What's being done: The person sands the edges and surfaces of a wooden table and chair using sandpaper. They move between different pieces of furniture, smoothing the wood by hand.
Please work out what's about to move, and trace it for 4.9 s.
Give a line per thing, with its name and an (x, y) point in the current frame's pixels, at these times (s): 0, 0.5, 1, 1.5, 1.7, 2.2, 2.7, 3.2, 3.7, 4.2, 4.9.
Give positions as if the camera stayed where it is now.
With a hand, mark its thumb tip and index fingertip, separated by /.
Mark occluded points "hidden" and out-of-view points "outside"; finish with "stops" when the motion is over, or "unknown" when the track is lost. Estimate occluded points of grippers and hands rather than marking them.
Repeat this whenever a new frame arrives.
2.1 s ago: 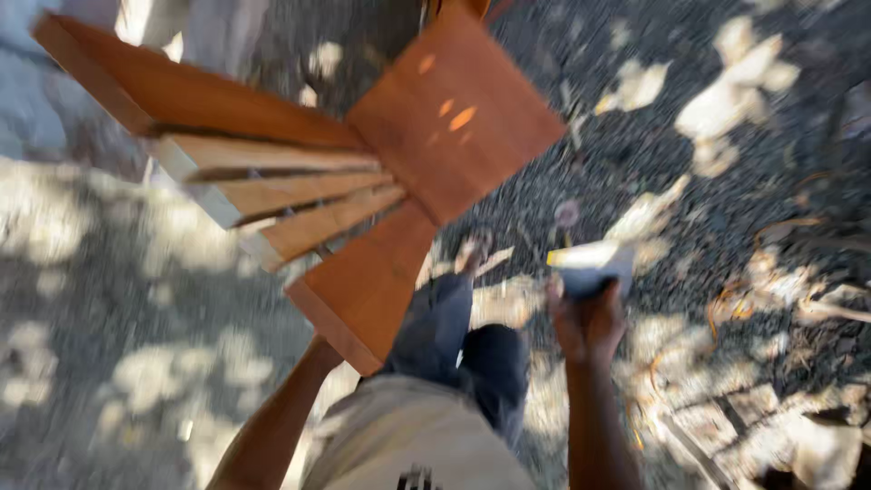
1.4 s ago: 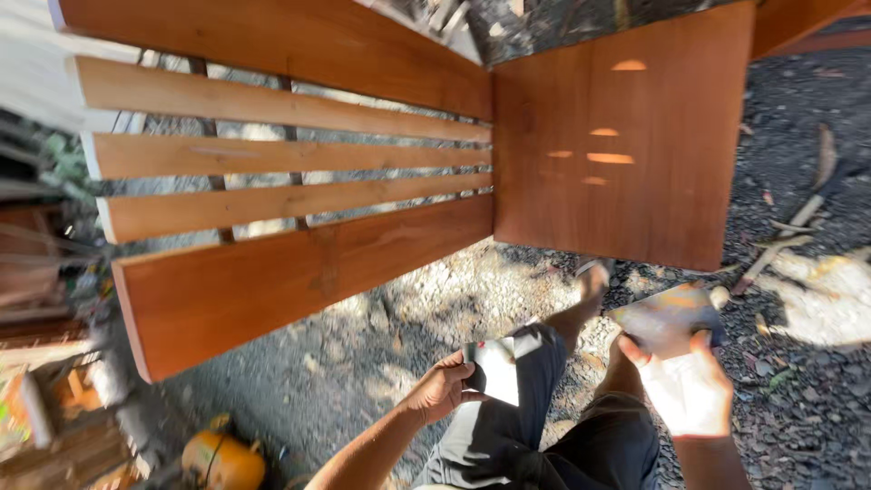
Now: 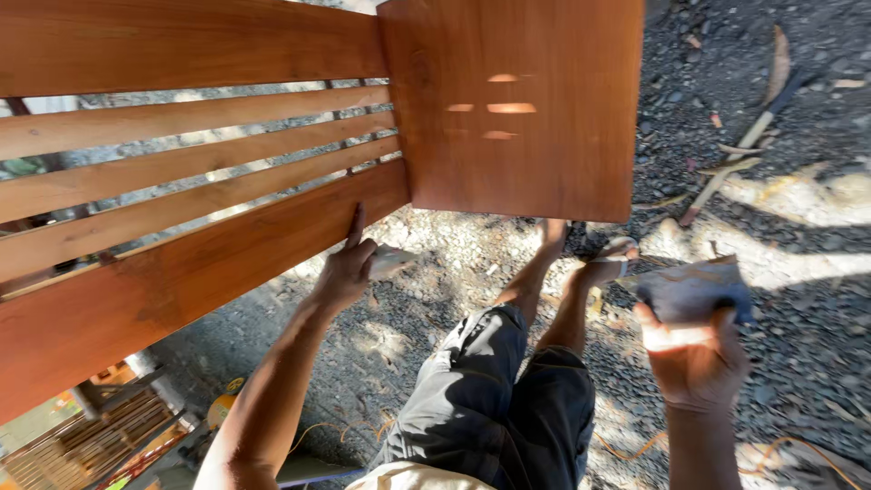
metal scraper blade with red spot: (388, 261) (420, 261) (592, 244) (756, 154) (809, 110) outside outside outside hidden outside outside
dark metal scraper blade with yellowish edge: (694, 291) (711, 355) outside outside outside outside hidden hidden hidden hidden hidden
left hand: (371, 257)/(372, 258) (402, 262)/(414, 249) (570, 231)/(578, 206) (719, 150)/(736, 137) (768, 111)/(782, 102) outside outside outside unknown
right hand: (731, 312)/(705, 277) (760, 388)/(738, 337) outside outside outside unknown

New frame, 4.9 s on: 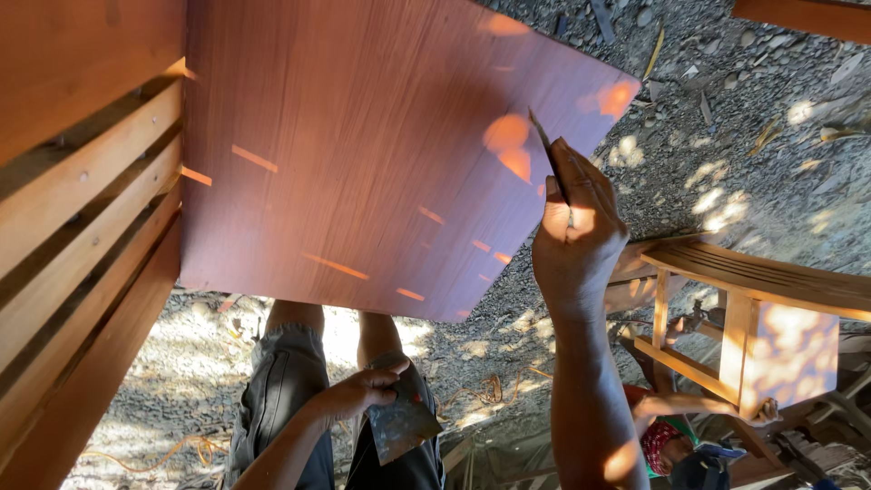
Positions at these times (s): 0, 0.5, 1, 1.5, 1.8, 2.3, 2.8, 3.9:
dark metal scraper blade with yellowish edge: (547, 150) (529, 140) (528, 139) (527, 145) (526, 151) (576, 182) (569, 178) (580, 90)
left hand: (392, 399)/(401, 376) (397, 396)/(411, 383) (396, 392)/(410, 380) (395, 392)/(410, 384) (396, 391)/(408, 389) (396, 392)/(410, 370) (383, 382)/(386, 366) (392, 378)/(390, 365)
right hand: (554, 176)/(558, 148) (536, 177)/(537, 127) (522, 167)/(525, 133) (521, 177)/(523, 138) (519, 181)/(515, 143) (600, 171)/(601, 161) (593, 177)/(597, 164) (592, 74)/(603, 68)

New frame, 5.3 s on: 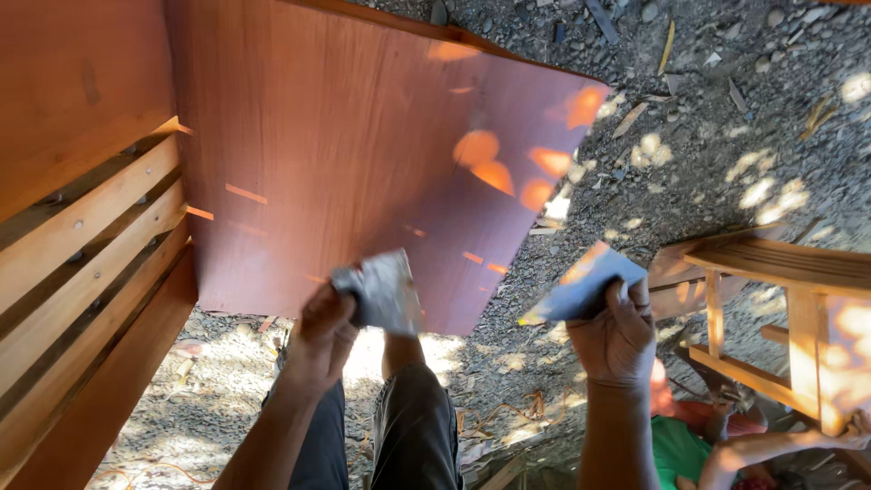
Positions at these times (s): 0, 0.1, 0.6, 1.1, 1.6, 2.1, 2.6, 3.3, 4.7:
metal scraper blade with red spot: (380, 291) (377, 258) (443, 287) (463, 340) (411, 320) (419, 301) (434, 319) (384, 320) (379, 310)
dark metal scraper blade with yellowish edge: (588, 287) (577, 287) (550, 320) (563, 379) (569, 346) (501, 319) (526, 365) (532, 145) (619, 12)
left hand: (352, 299)/(365, 274) (344, 276)/(356, 244) (401, 302)/(414, 275) (425, 353)/(439, 324) (373, 336)/(387, 303) (386, 325)/(400, 295) (400, 330)/(418, 303) (346, 336)/(361, 302) (337, 323)/(354, 296)
right hand: (615, 290)/(618, 273) (605, 290)/(606, 276) (581, 372)/(570, 343) (563, 407)/(551, 402) (610, 357)/(600, 339) (519, 373)/(511, 362) (542, 401)/(523, 390) (556, 160)/(565, 136) (625, 50)/(656, 21)

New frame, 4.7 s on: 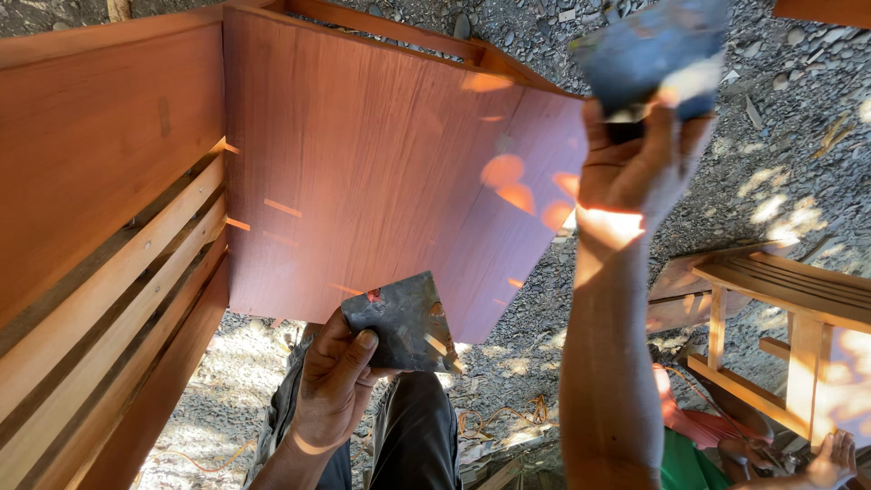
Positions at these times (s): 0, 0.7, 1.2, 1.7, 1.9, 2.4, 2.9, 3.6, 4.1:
metal scraper blade with red spot: (404, 324) (418, 337) outside outside outside outside outside outside outside
dark metal scraper blade with yellowish edge: (651, 61) (612, 351) outside outside outside outside outside outside outside
left hand: (365, 335)/(381, 309) (384, 359)/(393, 332) outside outside outside outside outside outside outside
right hand: (655, 97)/(685, 71) (628, 379)/(647, 370) outside outside outside outside outside outside outside

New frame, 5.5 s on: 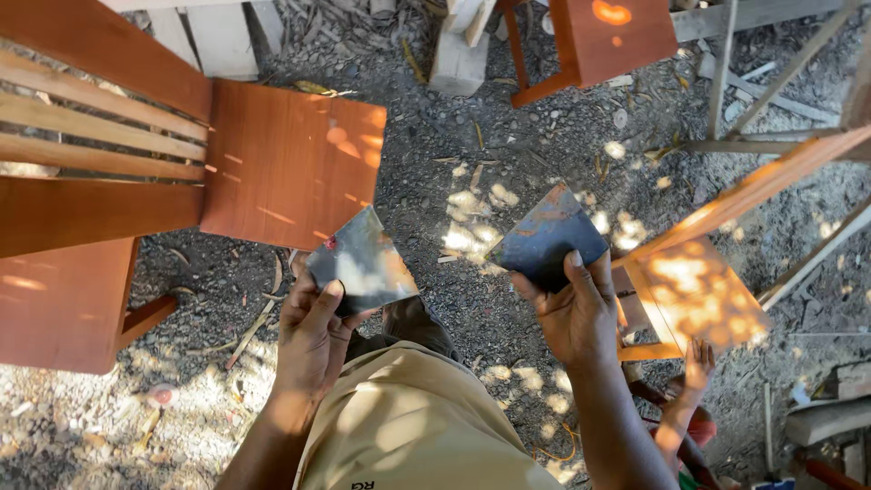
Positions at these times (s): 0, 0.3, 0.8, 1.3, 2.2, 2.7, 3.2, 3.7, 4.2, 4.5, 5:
metal scraper blade with red spot: (362, 265) (298, 276) (313, 332) (308, 341) (307, 326) (303, 323) (302, 329) (309, 305) (386, 249) (401, 282) (370, 329)
dark metal scraper blade with yellowish edge: (547, 238) (434, 203) (319, 142) (320, 125) (318, 134) (320, 142) (312, 145) (375, 155) (500, 205) (541, 325) (534, 330)
left hand: (336, 285)/(339, 265) (288, 293)/(289, 280) (301, 335)/(299, 339) (293, 342)/(294, 341) (293, 328)/(300, 323) (289, 328)/(295, 327) (290, 330)/(293, 333) (295, 310)/(300, 304) (366, 265)/(367, 255) (374, 301)/(375, 278) (348, 343)/(354, 323)
right hand: (572, 260)/(579, 232) (446, 219)/(439, 199) (338, 157)/(324, 134) (335, 142)/(323, 116) (332, 156)/(319, 125) (334, 161)/(322, 136) (328, 159)/(318, 138) (382, 164)/(381, 159) (505, 228)/(500, 219) (534, 320)/(536, 324) (538, 344)/(536, 349)

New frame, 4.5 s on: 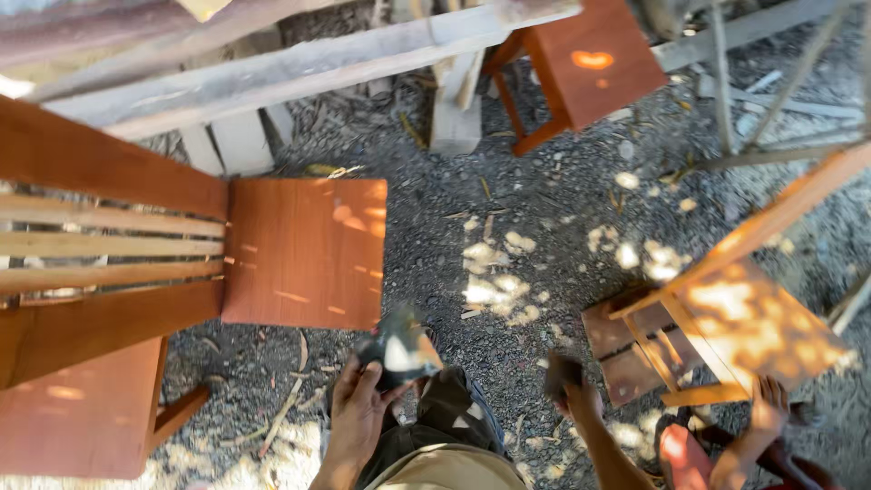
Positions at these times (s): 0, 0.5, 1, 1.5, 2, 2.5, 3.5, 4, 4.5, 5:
metal scraper blade with red spot: (399, 350) (373, 403) (431, 395) (520, 312) (565, 181) (577, 148) (582, 132) (513, 130) (522, 128) (529, 128)
dark metal scraper blade with yellowish edge: (563, 376) (556, 382) (610, 367) (645, 339) (683, 255) (682, 205) (671, 155) (555, 154) (541, 155) (542, 152)
left hand: (372, 373)/(372, 349) (349, 422)/(356, 398) (418, 424)/(414, 402) (506, 321)/(506, 308) (557, 184)/(551, 179) (569, 153)/(567, 147) (577, 134)/(572, 138) (505, 130)/(507, 129) (515, 121)/(519, 120) (523, 120)/(526, 118)
right hand: (555, 370)/(557, 374) (563, 397)/(563, 403) (610, 368)/(607, 374) (650, 335)/(644, 340) (680, 246)/(680, 254) (691, 204)/(687, 215) (677, 148)/(672, 144) (562, 157)/(563, 154) (546, 157)/(547, 155) (547, 156)/(549, 153)

